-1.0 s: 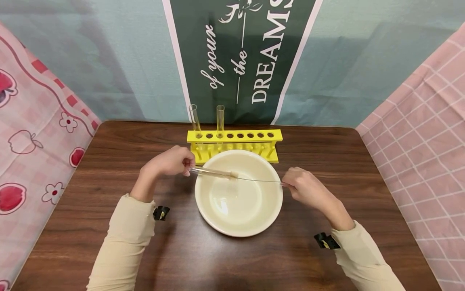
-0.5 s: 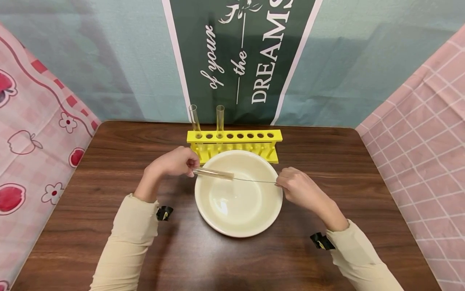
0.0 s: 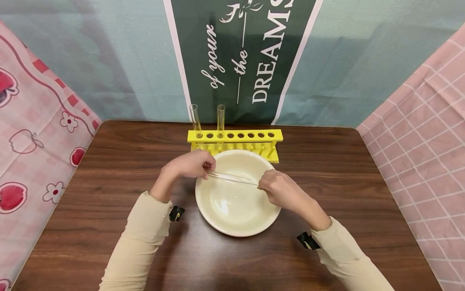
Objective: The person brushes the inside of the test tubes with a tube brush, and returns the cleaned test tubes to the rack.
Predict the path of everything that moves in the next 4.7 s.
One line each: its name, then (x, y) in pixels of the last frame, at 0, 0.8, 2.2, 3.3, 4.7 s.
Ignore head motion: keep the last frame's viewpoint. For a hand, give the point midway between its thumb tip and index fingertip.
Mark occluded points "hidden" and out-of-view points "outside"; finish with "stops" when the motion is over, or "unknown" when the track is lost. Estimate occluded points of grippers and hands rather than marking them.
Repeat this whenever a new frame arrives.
clear glass test tube: (215, 175) (217, 172) (210, 172) (204, 173) (172, 177)
wire-handled tube brush: (226, 178) (227, 174) (235, 173) (242, 174) (274, 178)
left hand: (208, 176) (213, 175) (208, 172) (194, 173) (163, 183)
right hand: (268, 190) (268, 183) (278, 179) (287, 178) (322, 183)

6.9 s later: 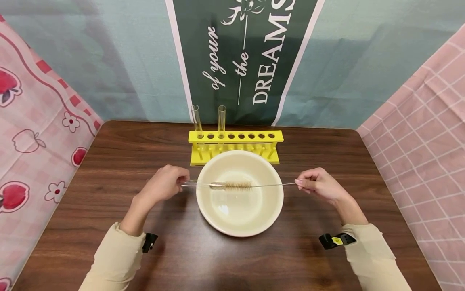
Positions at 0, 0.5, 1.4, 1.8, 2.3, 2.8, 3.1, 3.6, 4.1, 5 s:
clear glass test tube: (194, 184) (199, 184) (202, 180) (209, 179) (211, 179) (209, 174) (209, 174) (207, 176) stops
wire-handled tube brush: (260, 186) (258, 186) (237, 185) (227, 182) stops
left hand: (183, 188) (189, 186) (201, 186) (207, 185) (209, 184) (212, 178) (214, 175) (208, 176) (205, 178) (206, 181)
right hand: (305, 187) (303, 187) (279, 190) (268, 192) (265, 192) (269, 189) (269, 190) (267, 194) (269, 190) (271, 188)

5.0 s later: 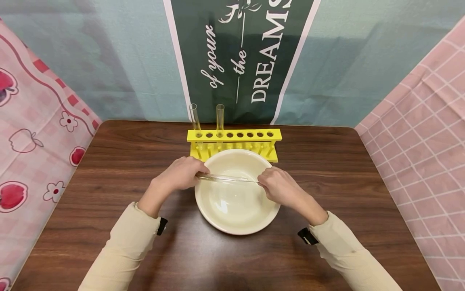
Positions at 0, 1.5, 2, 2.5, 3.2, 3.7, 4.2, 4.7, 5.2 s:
clear glass test tube: (205, 176) hidden (158, 177) (162, 177) (166, 170) (173, 175) (182, 178) stops
wire-handled tube brush: (225, 179) (282, 169) (286, 173) (286, 175) (284, 175) (280, 177) (273, 175) stops
right hand: (269, 186) (327, 181) (334, 184) (327, 187) (326, 183) (324, 181) (320, 178) stops

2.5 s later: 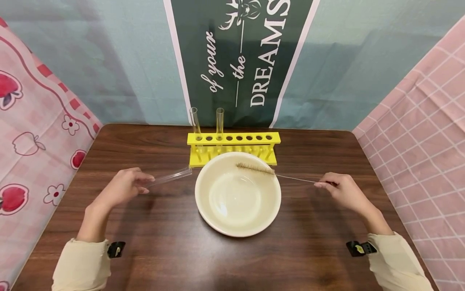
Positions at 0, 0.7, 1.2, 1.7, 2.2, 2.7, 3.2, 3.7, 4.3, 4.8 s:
clear glass test tube: (163, 179) (167, 173) (173, 177) (182, 180) (184, 179) (185, 180) (188, 180) (203, 179) (211, 175) (217, 178)
wire-handled tube brush: (284, 177) (283, 177) (279, 179) (272, 177) (273, 177) (271, 178) (270, 181) (262, 181) (249, 177) (234, 180)
left hand: (152, 186) (159, 182) (167, 181) (176, 182) (178, 181) (180, 182) (183, 181) (193, 179) (204, 175) (214, 179)
right hand: (325, 188) (324, 185) (322, 183) (317, 180) (317, 179) (314, 181) (313, 182) (304, 181) (292, 177) (277, 181)

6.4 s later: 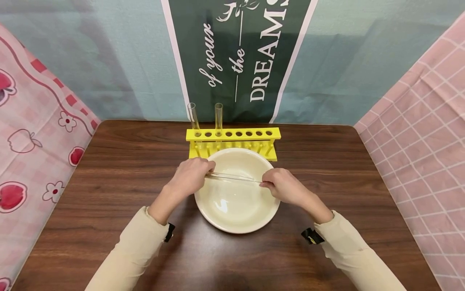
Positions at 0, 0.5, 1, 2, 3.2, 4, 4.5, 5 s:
clear glass test tube: (212, 175) (210, 175) (209, 175) (200, 176) (162, 176) (166, 162) (191, 139) (223, 119)
wire-handled tube brush: (227, 178) (226, 178) (228, 177) (238, 177) (278, 170) (275, 181) (271, 182) (264, 187)
left hand: (209, 173) (208, 174) (205, 175) (197, 184) (145, 184) (159, 178) (189, 159) (222, 142)
right hand: (268, 188) (272, 186) (276, 183) (286, 178) (325, 181) (318, 191) (309, 190) (299, 196)

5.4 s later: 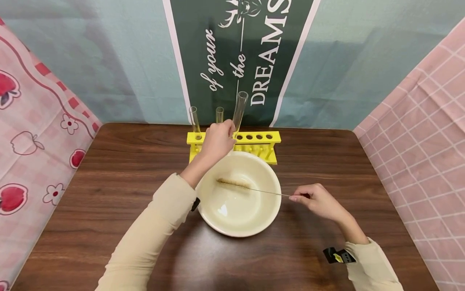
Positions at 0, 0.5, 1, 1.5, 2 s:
clear glass test tube: (238, 116) (246, 105) (243, 111) (243, 121) (241, 126)
left hand: (237, 137) (245, 126) (244, 125) (245, 133) (244, 136)

